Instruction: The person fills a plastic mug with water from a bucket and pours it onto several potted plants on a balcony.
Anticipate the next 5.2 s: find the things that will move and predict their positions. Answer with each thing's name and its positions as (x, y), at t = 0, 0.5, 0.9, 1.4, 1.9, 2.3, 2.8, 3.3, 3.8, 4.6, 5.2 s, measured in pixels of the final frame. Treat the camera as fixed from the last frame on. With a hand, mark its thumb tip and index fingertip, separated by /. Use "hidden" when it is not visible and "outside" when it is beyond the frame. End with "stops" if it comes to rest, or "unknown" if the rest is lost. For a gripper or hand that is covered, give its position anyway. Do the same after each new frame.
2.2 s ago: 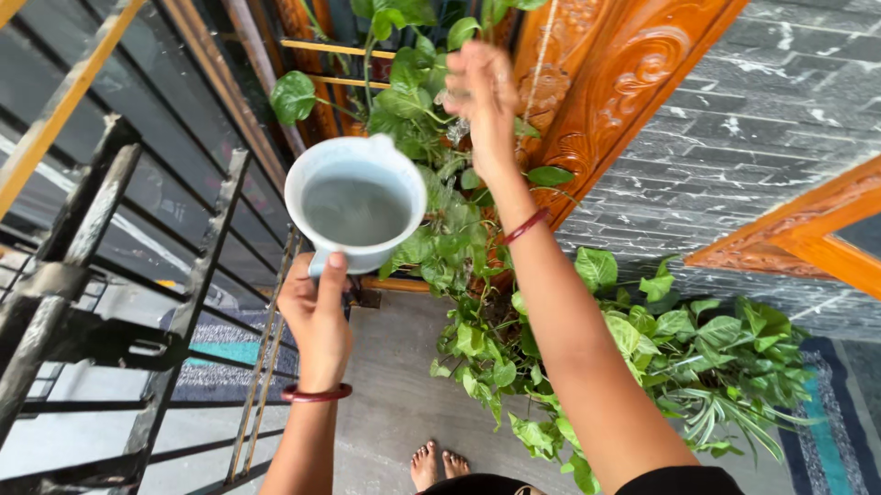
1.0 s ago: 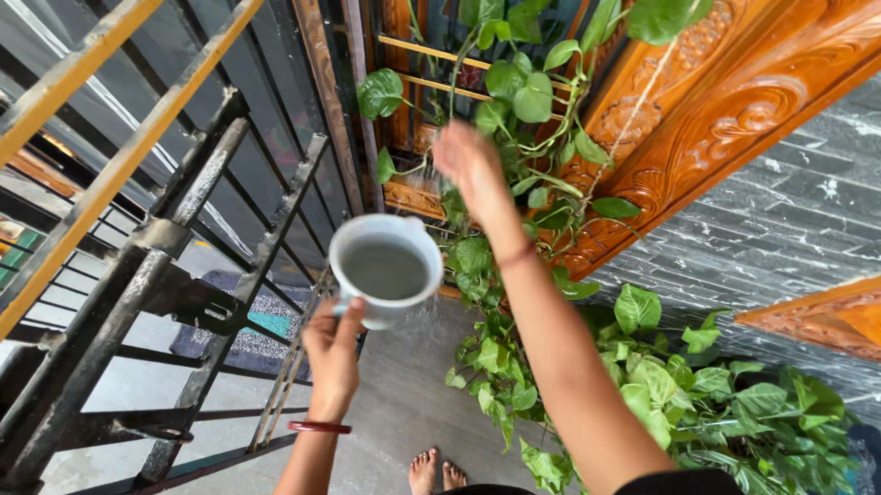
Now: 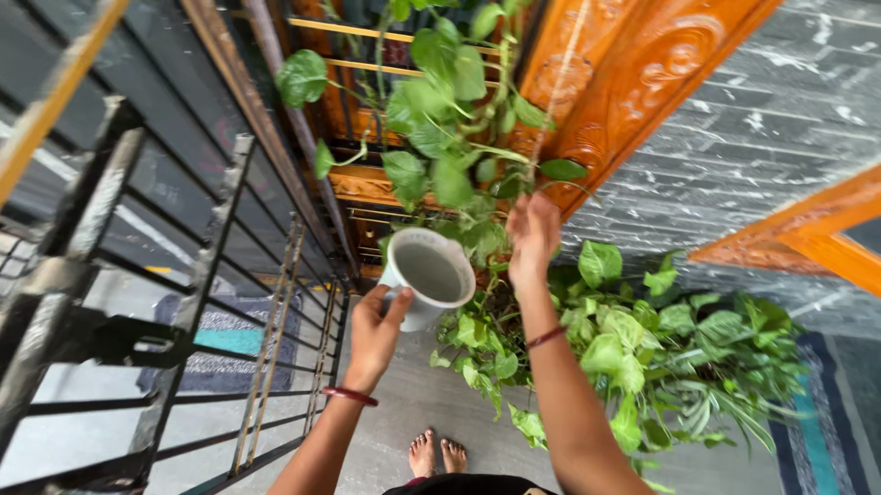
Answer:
white plastic mug: (428, 276) (468, 228) (471, 281) (499, 259) (520, 325) (552, 310) (537, 360) (538, 334) (543, 368) (513, 418) (560, 429)
left hand: (409, 287)/(408, 297) (437, 267)/(439, 276) (453, 295)/(447, 294) (466, 303)/(464, 308) (529, 344)/(511, 340) (521, 352)/(522, 353) (549, 370)/(529, 375) (521, 383)/(519, 381) (559, 386)/(540, 393) (527, 439)/(506, 439) (548, 468)/(528, 454)
right hand: (527, 209)/(524, 203) (583, 151)/(569, 159) (521, 243)/(516, 243) (602, 193)/(588, 200) (551, 299)/(539, 298) (634, 220)/(633, 215) (553, 299)/(551, 308) (633, 218)/(633, 208) (551, 306)/(543, 314) (557, 335)/(547, 337) (619, 325)/(620, 325)

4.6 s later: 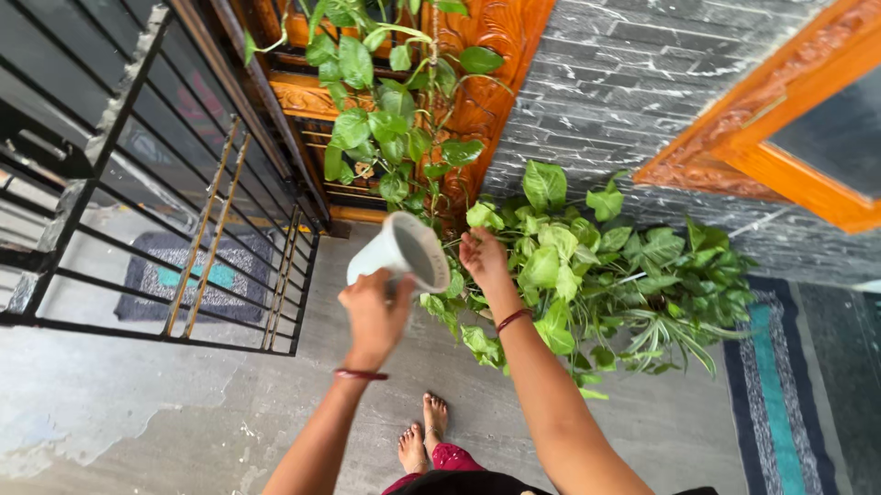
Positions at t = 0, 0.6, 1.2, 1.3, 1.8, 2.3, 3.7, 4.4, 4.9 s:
white plastic mug: (399, 256) (431, 253) (524, 231) (513, 219) (538, 282) (533, 237) (542, 300) (536, 323) (662, 288)
left hand: (410, 273)/(394, 277) (415, 281)/(405, 279) (509, 264)/(494, 260) (495, 262)/(485, 257) (560, 299)/(543, 302) (534, 278)/(519, 279) (579, 324)/(563, 324) (543, 346)/(523, 347) (678, 335)/(655, 331)
right hand: (480, 227)/(472, 230) (525, 202)/(527, 203) (571, 183)/(564, 194) (607, 162)/(596, 168) (563, 264)/(556, 269) (608, 154)/(608, 148) (566, 273)/(551, 275) (597, 275)/(599, 271) (655, 228)/(644, 226)

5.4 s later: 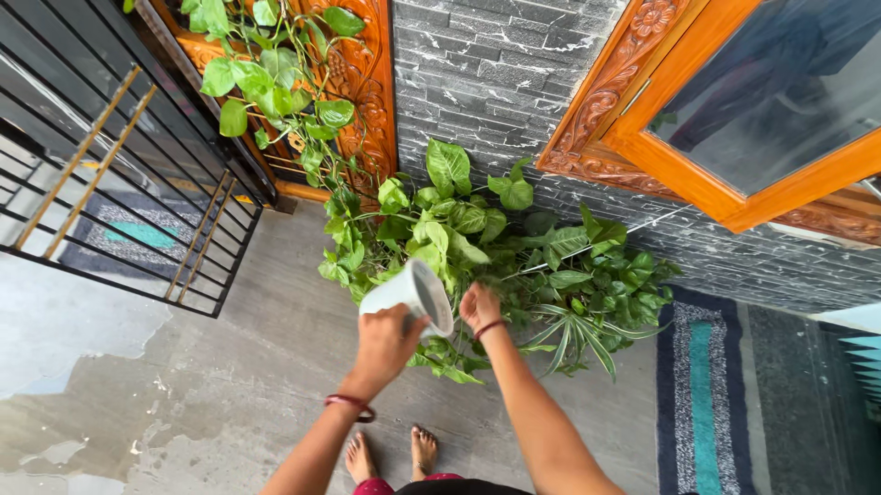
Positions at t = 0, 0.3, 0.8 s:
white plastic mug: (410, 298) (406, 247) (243, 281)
left hand: (427, 316)/(409, 317) (449, 280)/(447, 269) (270, 323)/(252, 327)
right hand: (469, 269)/(468, 276) (421, 226)/(413, 231) (393, 189)/(388, 206)

